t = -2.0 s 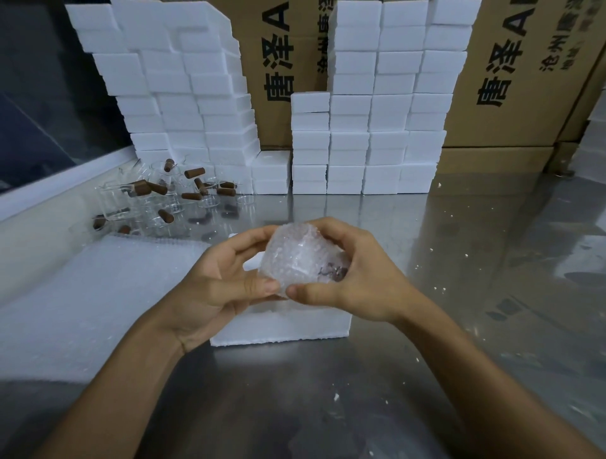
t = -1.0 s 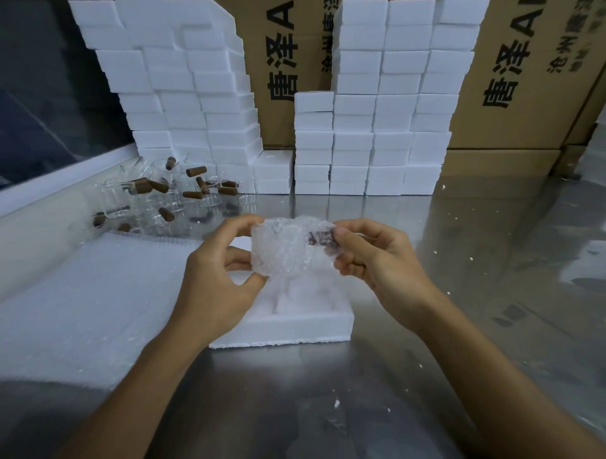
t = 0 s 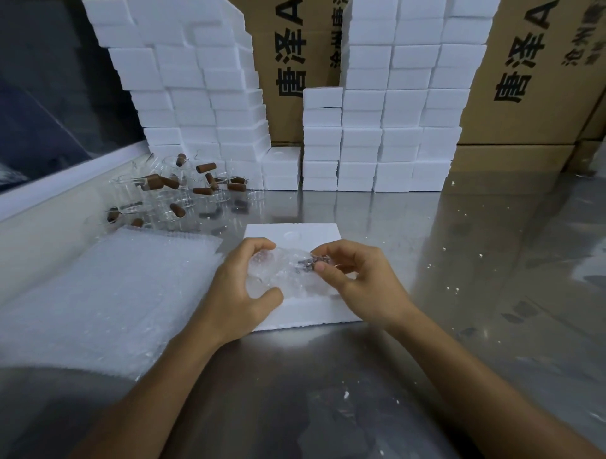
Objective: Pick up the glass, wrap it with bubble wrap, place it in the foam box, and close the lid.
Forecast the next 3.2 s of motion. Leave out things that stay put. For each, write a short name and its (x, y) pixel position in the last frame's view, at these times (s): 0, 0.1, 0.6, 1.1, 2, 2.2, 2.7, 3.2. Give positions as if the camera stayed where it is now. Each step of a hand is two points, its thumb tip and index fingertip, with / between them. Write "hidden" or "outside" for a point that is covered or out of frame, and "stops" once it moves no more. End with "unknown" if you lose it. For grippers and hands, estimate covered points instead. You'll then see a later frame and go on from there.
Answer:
bubble-wrapped glass cup with wooden handle: (284, 270) (285, 270) (293, 267) (300, 265) hidden hidden hidden hidden
white foam box base: (298, 305) (298, 305) (298, 305) (298, 305) (298, 305) (314, 303) (312, 304) (309, 303)
white foam box lid: (293, 236) (293, 236) (293, 236) (293, 236) (313, 255) (312, 257) (312, 258) (312, 264)
left hand: (278, 290)/(277, 250) (283, 289)/(281, 248) (295, 279)/(284, 239) (271, 245)/(253, 232) (275, 248)/(269, 242) (268, 250)/(265, 243) (268, 251)/(275, 238) (276, 285)/(270, 241)
right hand: (315, 263)/(310, 259) (319, 262)/(314, 258) (331, 261)/(325, 257) (353, 229)/(350, 219) (362, 248)/(363, 246) (341, 257)/(351, 244) (332, 283)/(346, 233) (342, 311)/(350, 240)

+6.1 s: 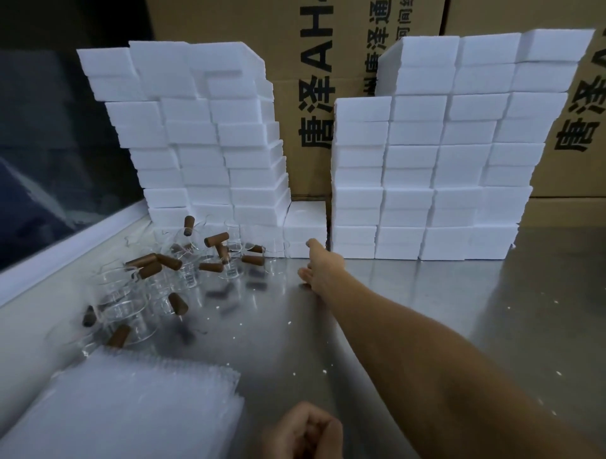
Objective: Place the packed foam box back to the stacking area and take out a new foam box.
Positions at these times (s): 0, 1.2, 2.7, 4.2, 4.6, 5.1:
white foam box base: (301, 249) (324, 304) outside outside stops
white foam box lid: (306, 220) (339, 270) (365, 343) (346, 359) (342, 356) (334, 353)

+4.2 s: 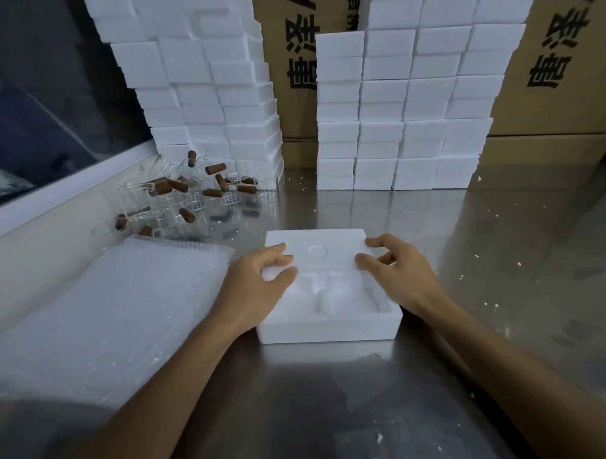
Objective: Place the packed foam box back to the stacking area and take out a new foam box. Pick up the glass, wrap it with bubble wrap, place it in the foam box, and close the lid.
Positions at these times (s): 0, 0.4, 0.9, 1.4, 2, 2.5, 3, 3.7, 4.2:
glass cup with wooden handle: (264, 191) (264, 191) (264, 191) (264, 191) (272, 192) (300, 204) (304, 246) (318, 256) (334, 245)
left hand: (294, 268)/(295, 257) (289, 275)/(291, 256) (281, 269)/(287, 250) (276, 269)/(285, 249) (280, 267)/(285, 247) (297, 249)/(273, 215) (339, 266)/(306, 212) (325, 250)/(329, 226) (302, 240)/(308, 220)
right hand: (358, 253)/(363, 243) (321, 267)/(327, 258) (305, 270)/(314, 250) (280, 215)/(285, 203) (267, 195)/(275, 197) (284, 190)/(316, 209) (319, 245)/(310, 245) (322, 292)/(339, 203) (325, 278)/(343, 271)

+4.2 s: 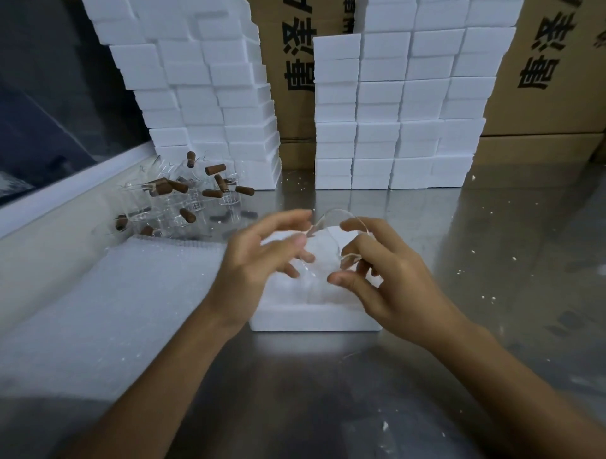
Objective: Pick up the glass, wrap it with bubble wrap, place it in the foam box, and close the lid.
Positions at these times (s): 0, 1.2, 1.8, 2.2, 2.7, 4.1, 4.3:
glass cup with wooden handle: (337, 240) (351, 229) (357, 224) (357, 225) (358, 224) (275, 228) (293, 223)
bubble wrap sheet: (121, 315) (145, 282) (216, 239) (231, 238) (231, 236) (277, 195) (282, 204)
left hand: (307, 235)/(312, 216) (217, 226)/(220, 221) (265, 224)/(260, 234) (266, 231)/(263, 240) (263, 247)/(251, 250) (278, 251)/(272, 185) (272, 264)/(275, 181)
right hand: (329, 273)/(346, 265) (347, 254)/(357, 252) (351, 249)/(362, 248) (351, 249)/(363, 248) (353, 246)/(365, 250) (300, 208)/(297, 228) (303, 204)/(303, 218)

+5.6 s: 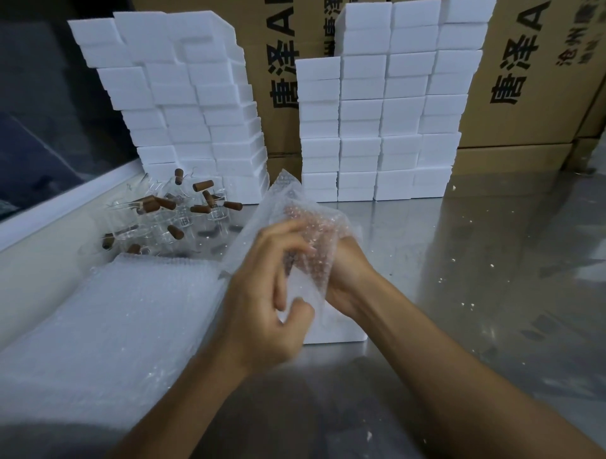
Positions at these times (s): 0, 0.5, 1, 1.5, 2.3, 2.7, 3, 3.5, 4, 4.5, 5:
glass cup with wooden handle: (289, 241) (275, 256) (262, 248) (261, 260) (259, 255) (258, 263) (252, 260) (254, 267) (258, 267) (268, 266) (270, 261)
bubble wrap sheet: (284, 241) (298, 265) (303, 270) (301, 272) (286, 202) (272, 210) (259, 207) (254, 239) (255, 240) (264, 257) (270, 268)
left hand: (307, 292)/(317, 248) (237, 232)/(252, 229) (259, 253)/(253, 230) (259, 263)/(261, 239) (265, 245)/(261, 224) (271, 250)/(275, 231) (263, 239)/(270, 229) (262, 242)/(274, 228) (270, 252)/(274, 226) (259, 250)/(268, 230) (257, 255)/(250, 234)
right hand: (290, 233)/(288, 226) (304, 242)/(299, 259) unknown

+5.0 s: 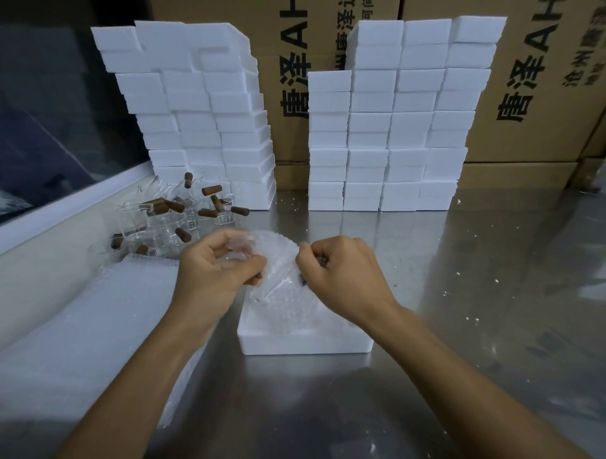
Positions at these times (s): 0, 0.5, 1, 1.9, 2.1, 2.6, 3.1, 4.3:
glass cup with wooden handle: (278, 268) (294, 266) (294, 255) (276, 278) (269, 272) (281, 261) (312, 275) (291, 247)
bubble wrap sheet: (278, 274) (294, 273) (294, 253) (272, 276) (267, 271) (277, 261) (312, 273) (291, 247)
left hand: (266, 261)/(260, 240) (291, 263)/(274, 264) (324, 262)/(304, 259) (308, 289)/(286, 236) (293, 268)/(260, 235) (256, 238)/(272, 240) (300, 279)/(306, 252) (283, 279)/(266, 222)
right hand: (303, 244)/(314, 280) (320, 221)/(325, 261) (326, 217)/(324, 257) (262, 283)/(287, 305) (252, 292)/(253, 255) (269, 299)/(273, 259) (309, 297)/(286, 269) (324, 244)/(321, 229)

